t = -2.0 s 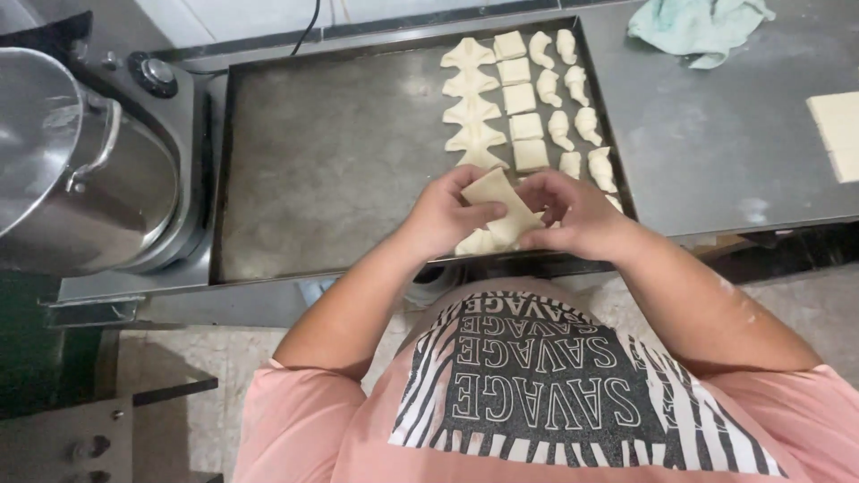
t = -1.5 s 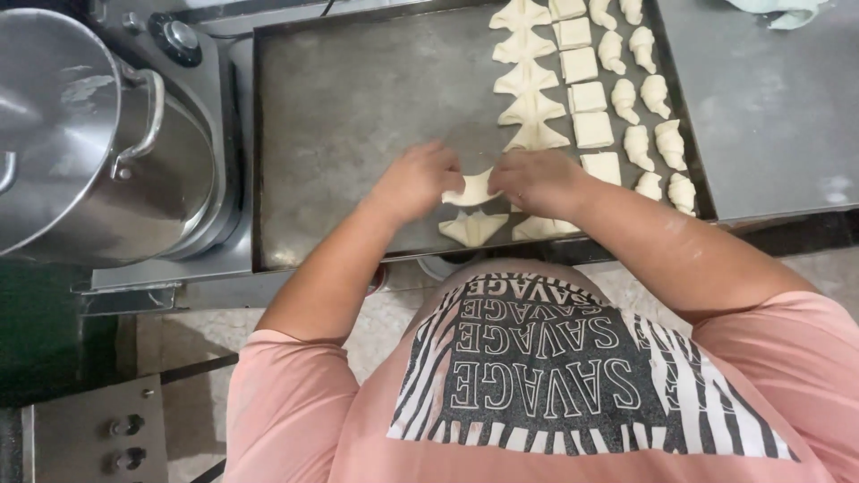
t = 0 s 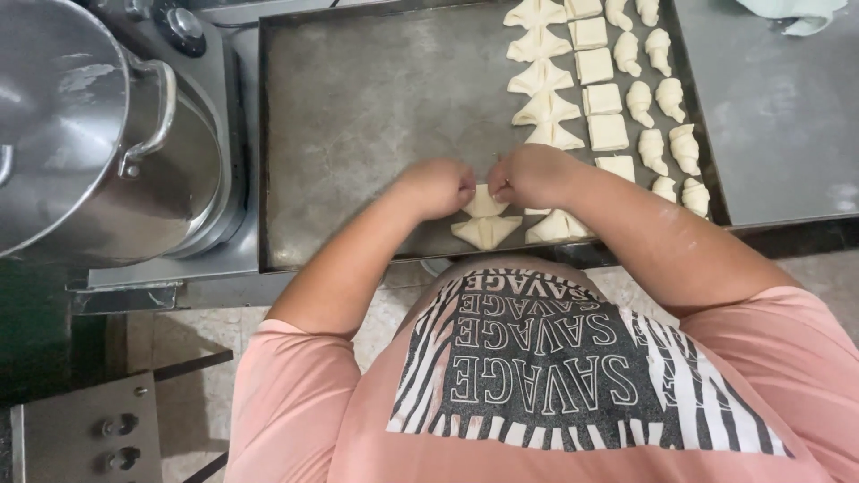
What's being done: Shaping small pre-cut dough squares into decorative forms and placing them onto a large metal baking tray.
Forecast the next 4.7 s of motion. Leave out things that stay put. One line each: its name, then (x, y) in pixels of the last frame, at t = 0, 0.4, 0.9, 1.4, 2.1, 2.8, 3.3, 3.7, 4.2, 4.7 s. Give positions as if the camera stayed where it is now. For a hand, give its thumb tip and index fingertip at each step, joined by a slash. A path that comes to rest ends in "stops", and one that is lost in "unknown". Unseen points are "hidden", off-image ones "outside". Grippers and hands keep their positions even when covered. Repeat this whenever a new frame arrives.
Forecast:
pale dough square: hidden hidden hidden hidden outside outside outside outside (577, 168) (475, 161)
left hand: (471, 194)/(470, 193) (477, 185)/(479, 183) (481, 181)/(472, 170) (473, 163)/(465, 160) (442, 156)/(430, 154) (492, 224)/(493, 230) (516, 220)/(515, 221) (780, 236)/(764, 148) (560, 172)/(558, 150) (453, 155)/(456, 159)
right hand: (498, 199)/(499, 193) (498, 185)/(495, 184) (488, 188)/(497, 178) (485, 183)/(489, 179) (828, 173)/(833, 166) outside outside outside (574, 198)/(581, 177) (506, 157)/(497, 154)

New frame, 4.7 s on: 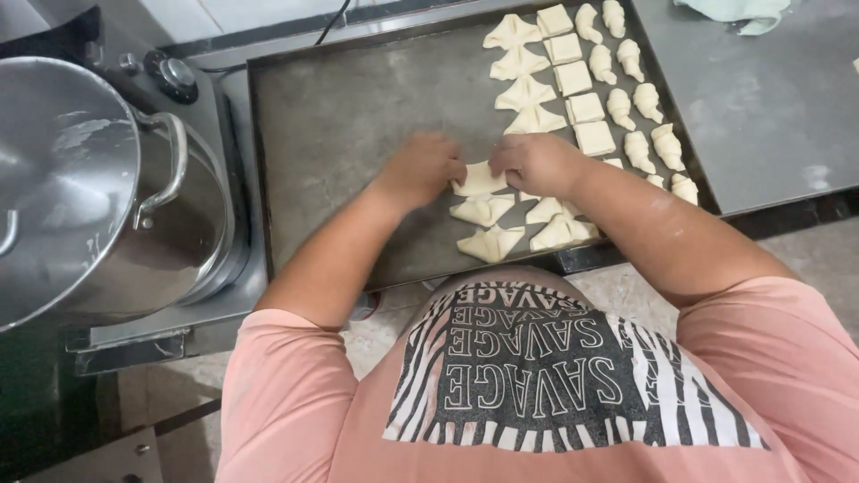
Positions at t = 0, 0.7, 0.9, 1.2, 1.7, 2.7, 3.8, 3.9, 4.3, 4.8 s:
left hand: (452, 175)/(455, 178) (454, 193)/(452, 187) (456, 189)/(457, 187) (461, 173)/(462, 170) (463, 160)/(459, 162) (469, 149)/(460, 152) (445, 143)/(426, 147) (429, 140)/(416, 139) (557, 209)/(553, 197) (516, 252)/(511, 239)
right hand: (505, 172)/(496, 169) (501, 193)/(496, 181) (497, 188)/(493, 178) (485, 172)/(490, 165) (480, 162)/(476, 159) (463, 156)/(464, 144) (754, 153)/(754, 146) (830, 166)/(832, 159) (853, 131)/outside outside

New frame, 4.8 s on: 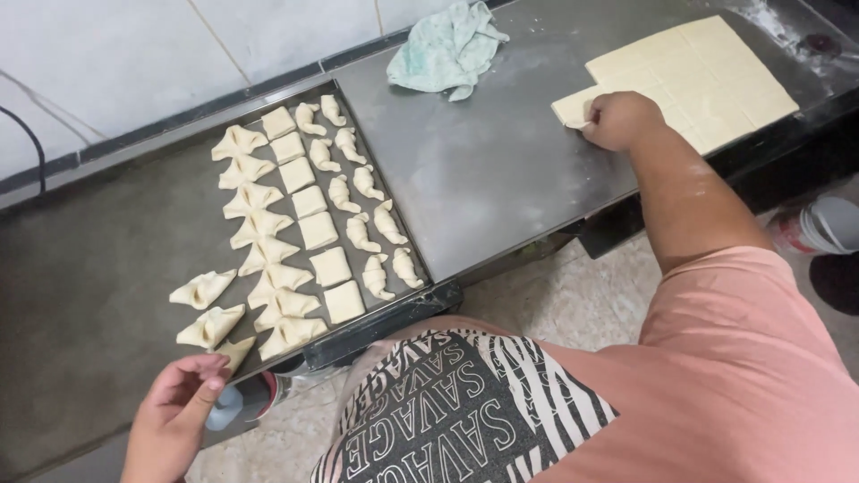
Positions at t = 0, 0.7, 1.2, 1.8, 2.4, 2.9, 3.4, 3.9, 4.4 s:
pale dough square: (581, 115) (348, 274) (155, 292) (189, 267) (200, 266) (200, 265) (186, 268) (196, 263) (209, 262)
left hand: (218, 380)/(218, 364) (351, 328)/(308, 255) (183, 290)/(172, 273) (189, 269)/(191, 272) (202, 257)/(210, 250) (205, 252)/(209, 249) (198, 253)/(203, 247) (212, 252)/(204, 235) (215, 248)/(210, 235)
right hand: (591, 128)/(593, 128) (372, 241)/(363, 228) (219, 295)/(223, 276) (240, 253)/(237, 254) (224, 253)/(225, 247) (220, 249)/(220, 243) (206, 249)/(210, 246) (212, 253)/(214, 238) (214, 253)/(220, 240)

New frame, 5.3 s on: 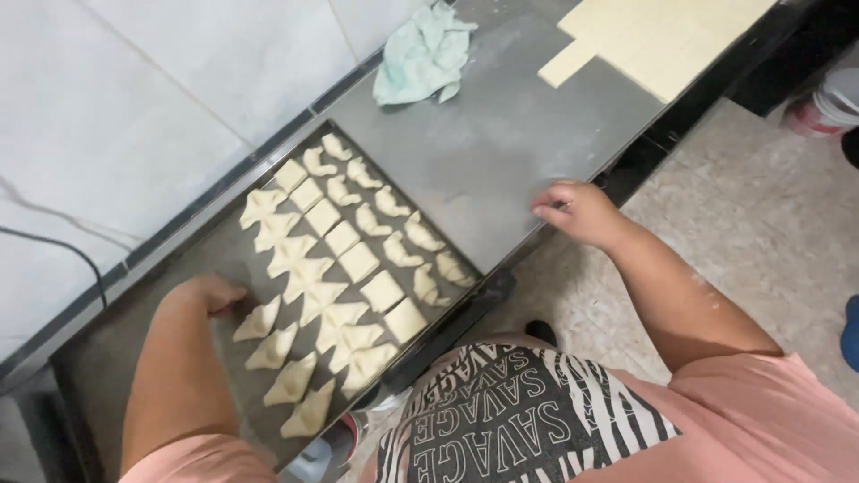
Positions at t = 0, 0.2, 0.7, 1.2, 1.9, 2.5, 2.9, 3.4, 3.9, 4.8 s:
narrow dough rectangle: (566, 63) (566, 63) (556, 70) (567, 55) (469, 261) (205, 311) (218, 296) (230, 305) (234, 306) (241, 301)
left hand: (250, 291)/(229, 299) (317, 163)/(307, 169) (546, 77)/(521, 72) (557, 73)/(542, 71) (455, 254)/(457, 238) (219, 303)/(198, 301) (232, 307)/(213, 286) (227, 325)/(236, 314) (232, 302)/(238, 301) (241, 284)/(242, 280)
right hand: (531, 213)/(534, 208) (567, 151)/(568, 149) (561, 151)/(565, 152) (568, 145)/(572, 150) (485, 271)/(465, 240) (267, 297)/(224, 283) (268, 277)/(257, 279) (281, 283)/(275, 280) (268, 285)/(272, 275) (254, 276)/(257, 270)

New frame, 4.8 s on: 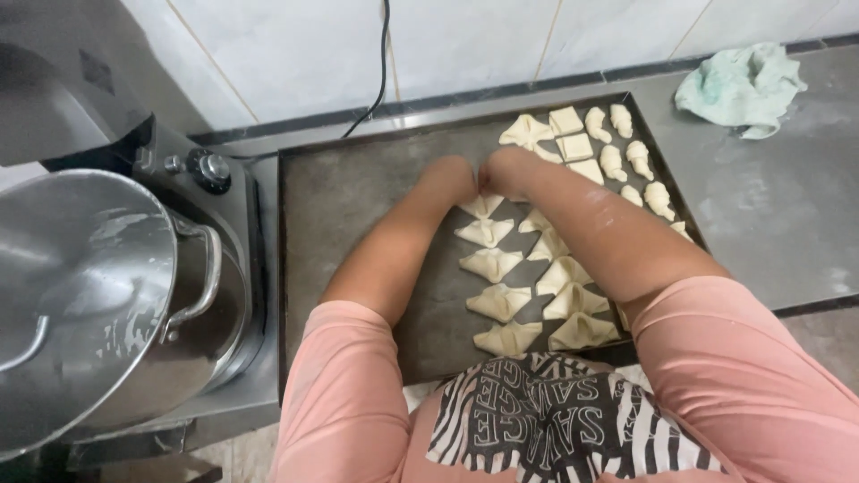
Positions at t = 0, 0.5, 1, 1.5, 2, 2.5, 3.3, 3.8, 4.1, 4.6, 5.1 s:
narrow dough rectangle: (481, 204) (478, 197) (478, 176) (459, 189) stops
pale dough square: outside outside outside outside outside outside (834, 295) (575, 255) (487, 178) (458, 167) (459, 169)
left hand: (476, 189)/(468, 185) (480, 193)/(464, 180) (475, 186)/(459, 173) (456, 154)/(451, 159) (656, 224)/(654, 215) (626, 281)/(621, 269) (831, 320)/(804, 276) (568, 264)/(563, 245) (461, 187)/(464, 180) (444, 173)/(443, 176) (453, 161)/(453, 159)
right hand: (479, 188)/(480, 184) (476, 188)/(482, 175) (479, 163)/(486, 154) (732, 198)/(731, 190) outside outside (819, 291)/(819, 277) (589, 264)/(589, 246) (505, 184)/(496, 174) (483, 171)/(475, 168) (465, 159)/(469, 154)

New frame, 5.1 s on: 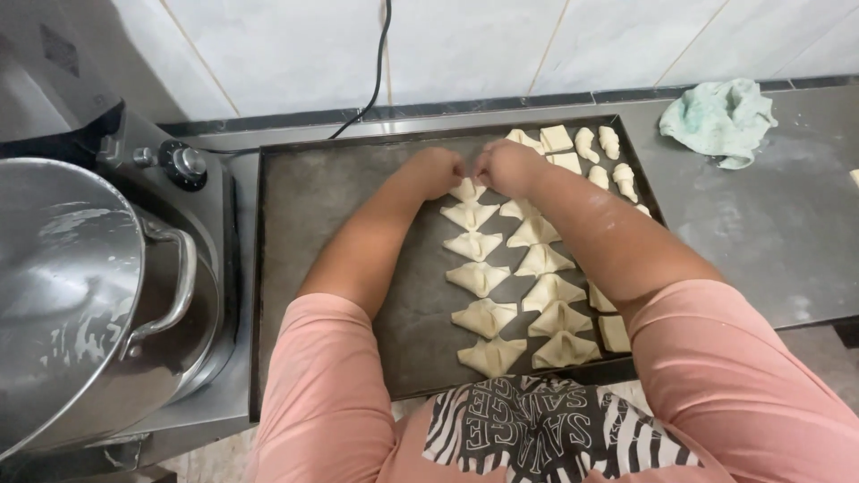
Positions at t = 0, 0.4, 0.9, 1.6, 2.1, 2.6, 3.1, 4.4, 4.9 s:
pale dough square: outside outside outside outside outside outside outside (596, 297) (476, 158)
left hand: (461, 182)/(461, 180) (460, 177)/(460, 175) (458, 177)/(448, 171) (443, 160)/(428, 155) (443, 141)/(420, 141) (736, 310)/(739, 308) (649, 317)/(641, 312) (617, 291)/(600, 271) (448, 159)/(452, 160)
right hand: (474, 180)/(477, 176) (471, 172)/(472, 170) (465, 181)/(468, 167) (470, 158)/(474, 155) outside outside outside (603, 318)/(603, 300) (501, 167)/(491, 158)

